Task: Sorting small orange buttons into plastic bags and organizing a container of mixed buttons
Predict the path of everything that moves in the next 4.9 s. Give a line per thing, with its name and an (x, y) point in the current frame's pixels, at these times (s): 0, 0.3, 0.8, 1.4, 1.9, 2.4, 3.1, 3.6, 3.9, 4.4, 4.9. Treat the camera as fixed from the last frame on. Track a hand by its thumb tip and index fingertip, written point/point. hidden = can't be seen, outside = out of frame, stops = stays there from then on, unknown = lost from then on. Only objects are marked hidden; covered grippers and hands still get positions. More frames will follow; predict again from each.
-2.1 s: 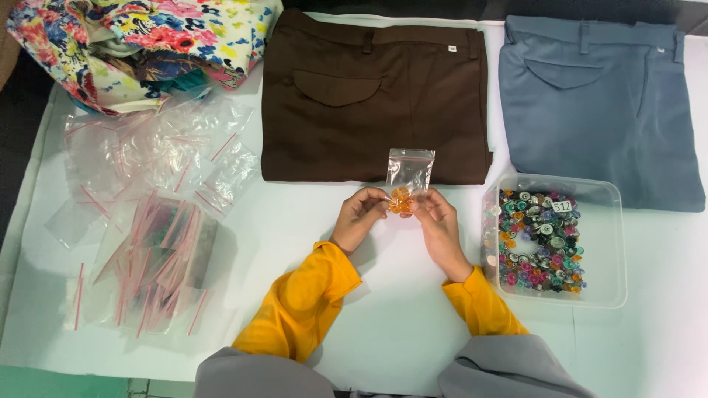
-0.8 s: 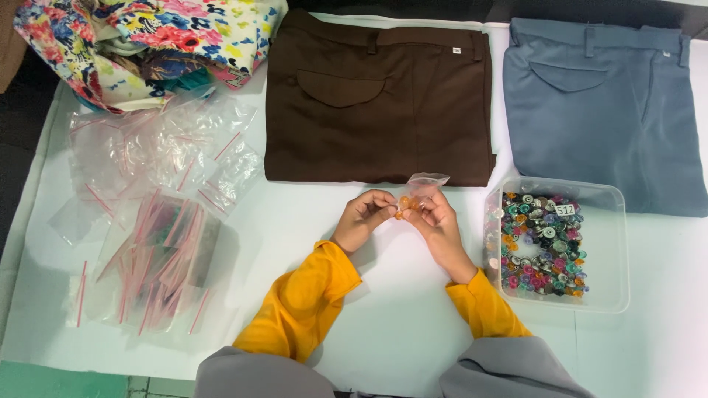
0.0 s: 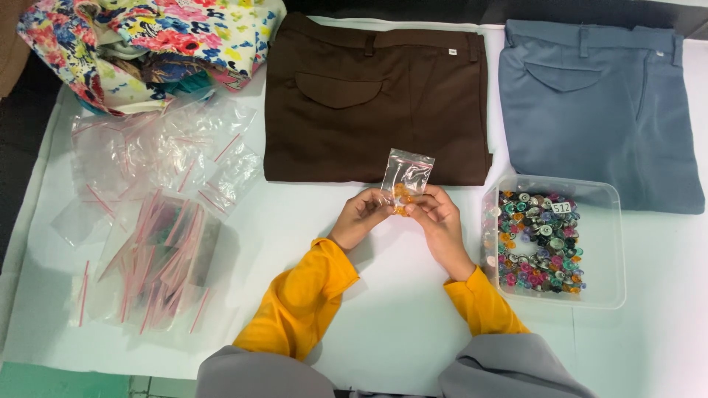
small zip bag of orange buttons: (406, 181) (406, 193) (398, 202) (401, 195) (406, 191) (405, 197) (415, 194) (410, 190) (413, 189) (405, 186) (406, 190)
left hand: (394, 209)/(393, 198) (398, 208)/(399, 199) (394, 206)/(391, 204) (401, 217)/(400, 205) (402, 221)/(399, 205) (400, 226)/(398, 211) (402, 218)/(402, 206) (400, 217)/(398, 200) (395, 210)/(397, 201) (385, 201)/(388, 195) (385, 201)/(388, 196)
right hand: (408, 207)/(415, 189) (411, 202)/(410, 189) (405, 202)/(400, 197) (403, 209)/(403, 200) (408, 204)/(410, 195) (393, 215)/(394, 203) (403, 205)/(401, 200) (401, 207)/(405, 193) (409, 203)/(412, 191) (410, 201)/(414, 193) (407, 203)/(414, 184)

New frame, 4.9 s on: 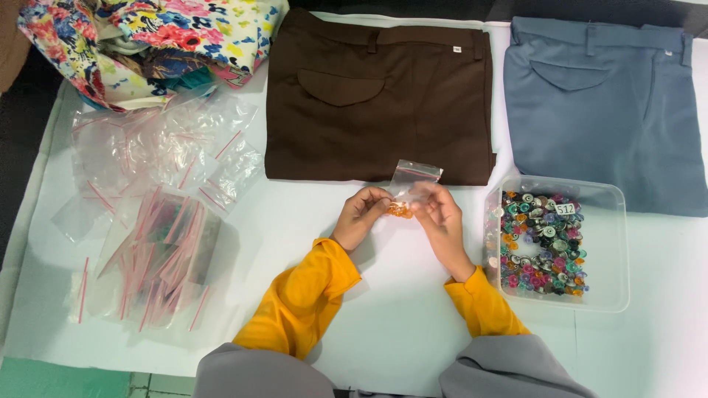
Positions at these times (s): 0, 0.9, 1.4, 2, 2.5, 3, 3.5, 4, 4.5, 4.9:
small zip bag of orange buttons: (410, 189) (406, 200) (406, 209) (405, 225) (402, 224) (380, 202) (389, 188) (392, 190) (393, 192) (386, 209)
left hand: (389, 200)/(392, 196) (399, 210)/(399, 200) (395, 207)/(398, 204) (391, 202)/(389, 205) (392, 204)/(391, 196) (367, 179)/(368, 186) (382, 192)/(382, 187) (392, 198)/(391, 191) (389, 204)/(389, 193) (341, 237)/(320, 213)
right hand: (412, 203)/(418, 184) (392, 216)/(392, 205) (414, 204)/(409, 196) (415, 208)/(411, 210) (420, 202)/(406, 204) (389, 224)/(388, 196) (397, 211)/(399, 181) (390, 215)/(393, 198) (388, 220)/(390, 206) (381, 230)/(382, 216)

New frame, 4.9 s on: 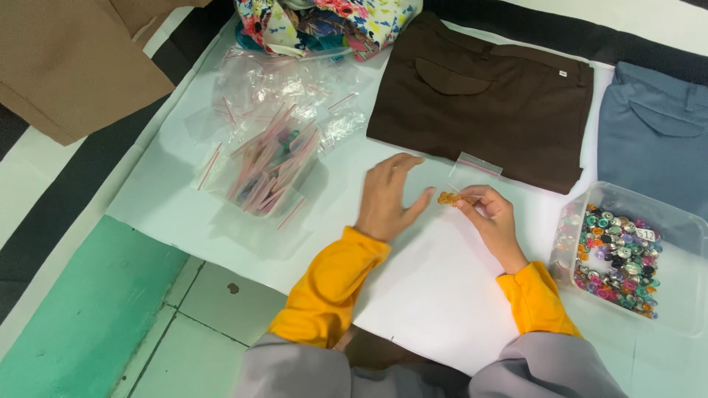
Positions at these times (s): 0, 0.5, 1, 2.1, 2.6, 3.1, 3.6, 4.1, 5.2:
small zip bag of orange buttons: (467, 184) (393, 192) (422, 195) (423, 180) (433, 170) (422, 173) (398, 202) (378, 198) (365, 207)
clear plastic container of filled zip bags: (269, 165) (267, 157) (363, 225) (375, 219) stops
left hand: (430, 187)/(422, 156) (295, 175)/(297, 174) (378, 258)/(395, 252) (399, 252)/(383, 211) (389, 252)/(359, 216) (382, 240)/(350, 196) (386, 255)/(360, 170) (385, 268)/(348, 188) (335, 227)/(337, 227)
right hand: (456, 202)/(461, 190) (388, 209)/(389, 200) (412, 213)/(418, 205) (415, 184)/(417, 176) (422, 177)/(428, 173) (414, 178)/(417, 176) (401, 206)/(403, 203) (387, 188)/(386, 188) (387, 206)/(374, 206)

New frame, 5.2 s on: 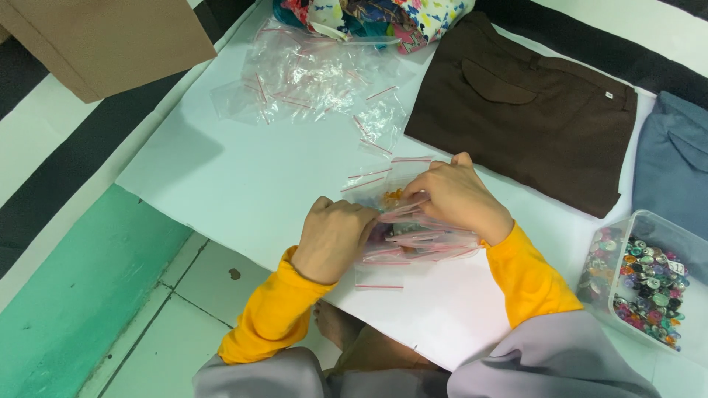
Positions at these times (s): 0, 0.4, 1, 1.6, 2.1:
clear plastic container of filled zip bags: (412, 223) (412, 223) (412, 223) (371, 188) (328, 151)
left hand: (373, 223)/(374, 223) (369, 220)/(378, 204) (323, 230)/(334, 181) (307, 220)/(305, 191) (271, 188)/(266, 174)
right hand: (427, 207)/(413, 205) (413, 200)/(405, 190) (496, 193)/(489, 161) (462, 166)/(404, 158) (412, 128)/(366, 114)

